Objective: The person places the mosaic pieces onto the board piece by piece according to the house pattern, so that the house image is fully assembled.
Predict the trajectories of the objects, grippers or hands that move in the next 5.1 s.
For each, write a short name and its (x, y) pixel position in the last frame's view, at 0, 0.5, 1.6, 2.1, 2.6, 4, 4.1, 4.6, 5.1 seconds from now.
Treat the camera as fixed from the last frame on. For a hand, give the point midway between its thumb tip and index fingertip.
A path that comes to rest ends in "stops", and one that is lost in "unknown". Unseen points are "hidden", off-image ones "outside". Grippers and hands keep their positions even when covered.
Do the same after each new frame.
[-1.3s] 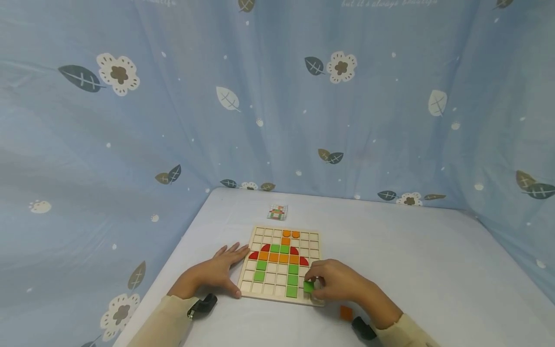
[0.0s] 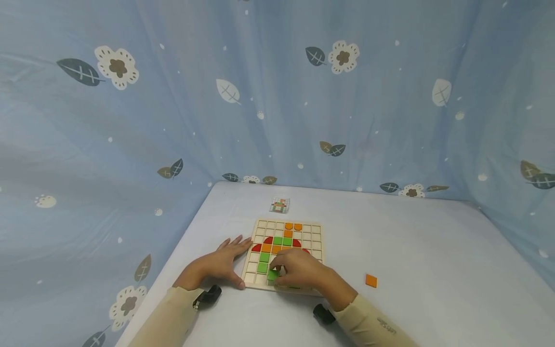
green square mosaic tile: (272, 275) (265, 277) (260, 278) stops
right hand: (269, 281) (260, 284) (254, 285) (252, 285) (268, 282) (366, 286) (370, 288) stops

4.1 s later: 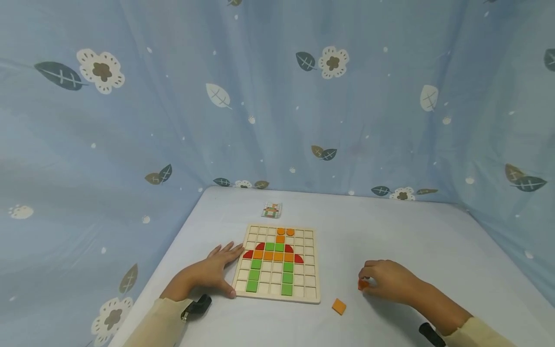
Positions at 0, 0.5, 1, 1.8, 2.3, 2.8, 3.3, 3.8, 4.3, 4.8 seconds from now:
orange square mosaic tile: (362, 284) (363, 285) (360, 285) (332, 284) (313, 279) (299, 279) (285, 282) (276, 285) stops
right hand: (362, 293) (366, 294) (362, 294) (332, 290) (311, 284) (296, 287) (282, 288) (273, 290) (272, 292) (271, 295)

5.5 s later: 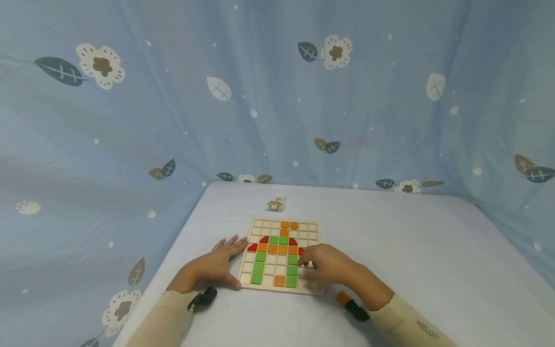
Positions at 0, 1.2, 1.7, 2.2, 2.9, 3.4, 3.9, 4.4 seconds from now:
orange square mosaic tile: (343, 298) (342, 301) (341, 297) (328, 291) (304, 280) (286, 276) (272, 277) (268, 278)
right hand: (299, 276) (342, 307) (338, 303) (324, 297) (299, 286) (280, 283) (266, 284) (262, 284)

